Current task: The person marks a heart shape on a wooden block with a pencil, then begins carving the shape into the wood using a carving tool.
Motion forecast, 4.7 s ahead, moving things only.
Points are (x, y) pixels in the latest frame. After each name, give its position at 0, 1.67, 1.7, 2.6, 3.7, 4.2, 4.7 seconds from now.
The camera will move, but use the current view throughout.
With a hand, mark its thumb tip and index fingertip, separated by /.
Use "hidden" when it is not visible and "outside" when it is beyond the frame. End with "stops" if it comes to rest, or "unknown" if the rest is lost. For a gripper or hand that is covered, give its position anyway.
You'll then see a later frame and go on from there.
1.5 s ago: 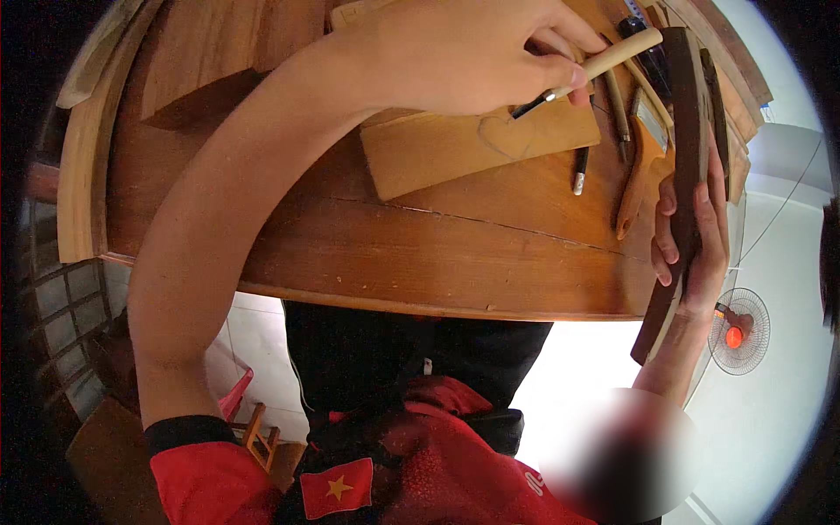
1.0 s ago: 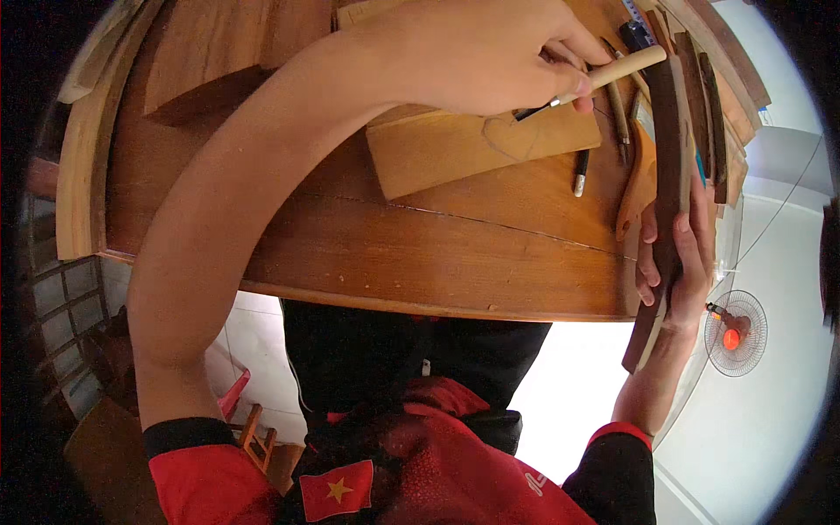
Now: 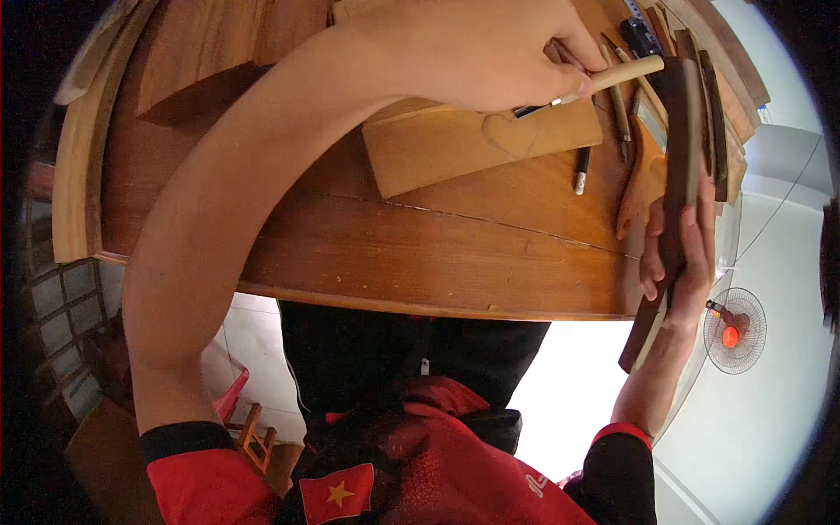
wooden-handled carving tool: (589, 84) (584, 72) (584, 73) (573, 65) (552, 83) (549, 79) (545, 81)
long dark wooden stick: (680, 203) (692, 170) (698, 166) (716, 166) (730, 159) (745, 154) (747, 147)
left hand: (605, 72)/(611, 63) (581, 69)/(566, 62) (588, 73)/(574, 65) (585, 71)/(552, 59) (585, 64)/(544, 63) (582, 69)/(538, 64) (575, 59)/(529, 49)
right hand: (685, 208)/(683, 155) (715, 163)/(700, 112) (714, 162)/(698, 111) (720, 122)/(698, 83) (725, 103)/(699, 75) (737, 93)/(715, 60) (734, 79)/(711, 43)

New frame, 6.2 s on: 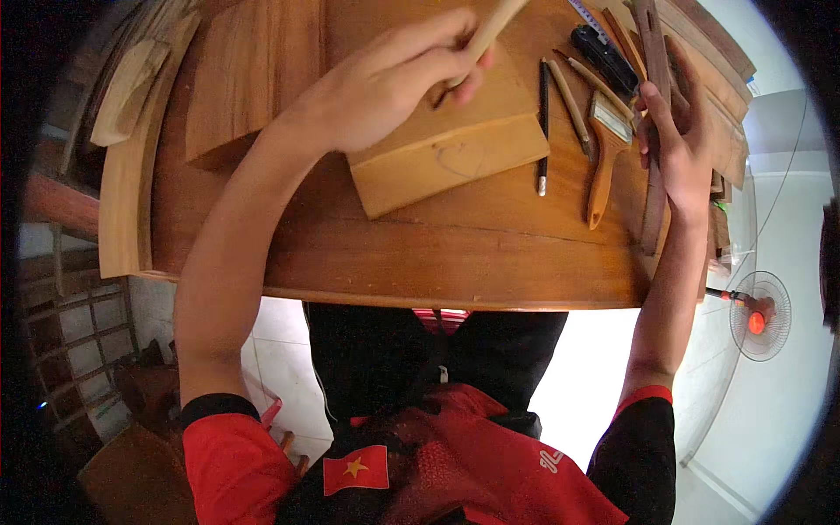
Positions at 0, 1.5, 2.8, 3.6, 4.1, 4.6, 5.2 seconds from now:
wooden-handled carving tool: (483, 37) (492, 79) (483, 96) (441, 9) (585, 177) (581, 190) (581, 190)
long dark wooden stick: (656, 118) (655, 143) (654, 145) (663, 157) (655, 148) (643, 126) (634, 107)
light wood block with heart and bird design: (440, 129) (440, 129) (440, 129) (440, 129) (440, 129) (440, 129) (432, 108)
left hand: (480, 58)/(485, 69) (465, 130)/(468, 94) (485, 105)/(457, 131) (471, 8)/(455, 33) (583, 205)/(542, 180) (591, 484)/(624, 456) (421, 182)/(434, 57)
right hand: (646, 86)/(662, 49) (641, 98)/(662, 63) (634, 92)/(649, 62) (661, 104)/(672, 94) (654, 104)/(668, 94) (643, 106)/(657, 92) (635, 104)/(649, 91)

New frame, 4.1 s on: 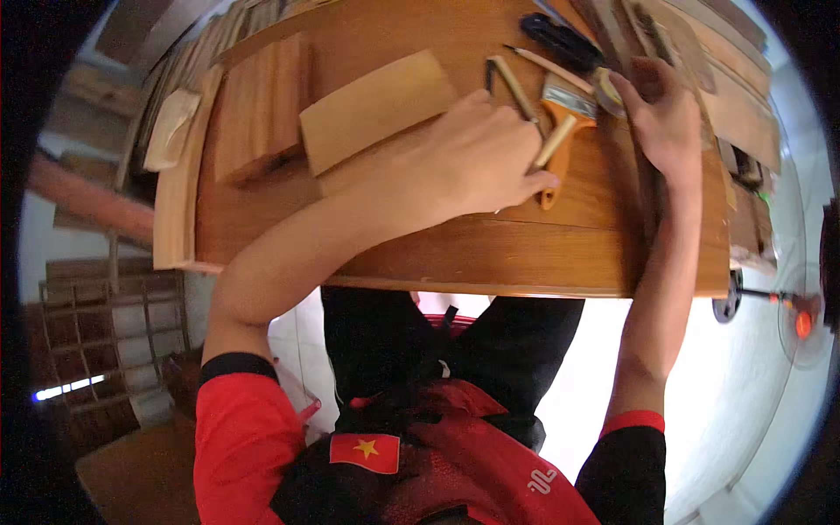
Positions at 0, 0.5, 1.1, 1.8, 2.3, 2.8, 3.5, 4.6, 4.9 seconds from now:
long dark wooden stick: (638, 125) (615, 105) (613, 87) (614, 89) (614, 90) (597, 99) hidden (561, 61) (561, 61)
light wood block with heart and bird design: (383, 125) (383, 125) (396, 126) (346, 72) (345, 45) (340, 91) (387, 51) outside outside
left hand: (548, 189)/(504, 171) (545, 479)/(589, 453) (397, 186)/(386, 83) (350, 45)/(357, 26) (319, 20)/(316, 18) (295, 106)/(263, 93) (309, 81)/(287, 55) (307, 100)/(254, 84) (297, 98)/(251, 84)
right hand: (616, 75)/(636, 63) (605, 80)/(622, 64) (595, 81)/(612, 64) (593, 77)/(607, 61) (592, 76)/(609, 60) (580, 87)/(594, 68) (472, 46)/outside outside outside

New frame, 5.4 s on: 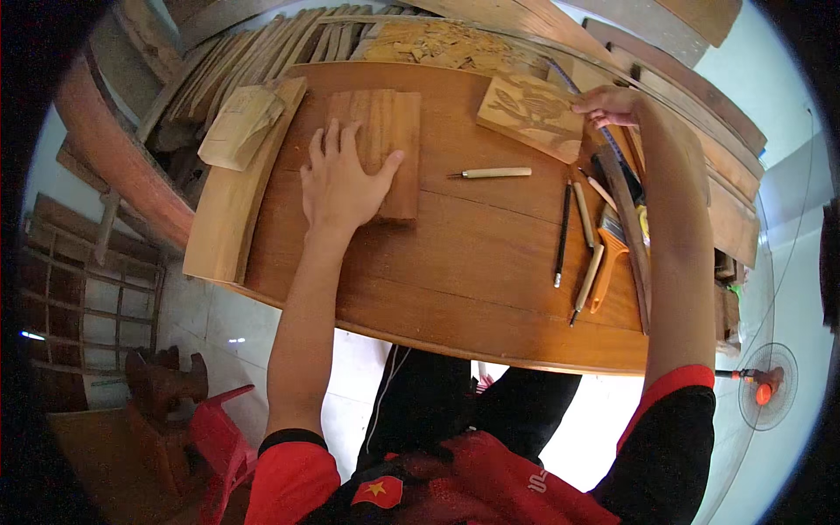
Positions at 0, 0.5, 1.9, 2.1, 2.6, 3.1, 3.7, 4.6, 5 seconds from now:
plain reddish-brown wood block: (373, 155) (367, 151) (394, 250) (407, 251) stops
left hand: (396, 157)/(349, 123) (388, 153)/(334, 119) (418, 270)/(374, 223) (426, 274)/(385, 226) (430, 269)/(386, 223) (425, 264)/(380, 221) (424, 261)/(381, 221) (421, 268)/(383, 225) (418, 268)/(382, 225)
right hand: (572, 106)/(569, 105) (568, 102)/(568, 80) (553, 163)/(567, 142) (565, 153)/(582, 139) (582, 195)/(592, 188) (590, 200)/(594, 197) (586, 205)/(589, 212) (628, 198)/(629, 192) (608, 232)/(616, 232)

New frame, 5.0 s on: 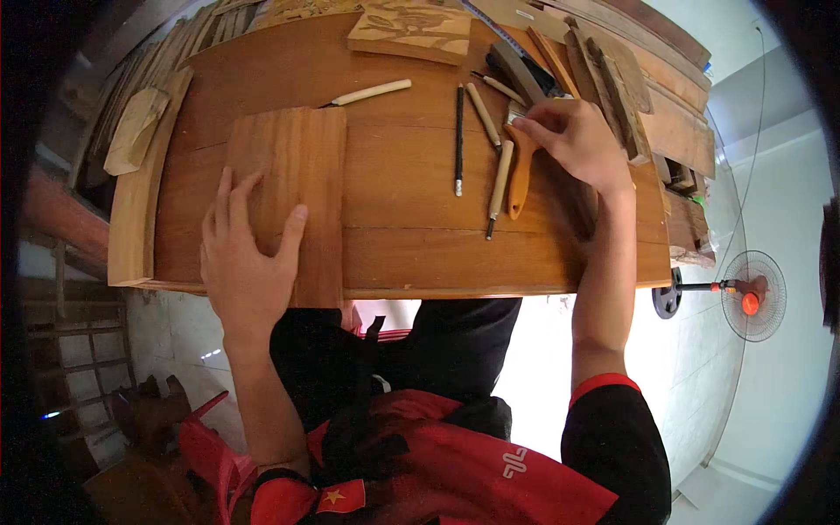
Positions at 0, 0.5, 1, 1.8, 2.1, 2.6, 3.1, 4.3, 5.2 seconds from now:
wooden-handled carving tool: (500, 186) (500, 186) (507, 183) (529, 105) (519, 109) (503, 114) (490, 120) (457, 125) (475, 108)
plain reddish-brown wood block: (286, 201) (314, 208) (334, 209) (386, 205) (391, 199) (392, 198) (394, 199) (398, 201) (406, 202)
left hand: (293, 210)/(251, 176) (326, 240)/(285, 179) (355, 253)/(306, 180) (348, 310)/(318, 210) (374, 317)/(325, 214) (338, 282)/(324, 214) (331, 269)/(323, 213) (331, 281)/(329, 216) (315, 275)/(317, 223)
right hand: (518, 129)/(531, 130) (508, 123)/(521, 123) (503, 149)/(525, 156) (538, 76)/(512, 82) (540, 75)/(518, 78) (537, 77)/(521, 93) (516, 85)/(504, 100) (497, 89)/(480, 102) (480, 102)/(479, 93)

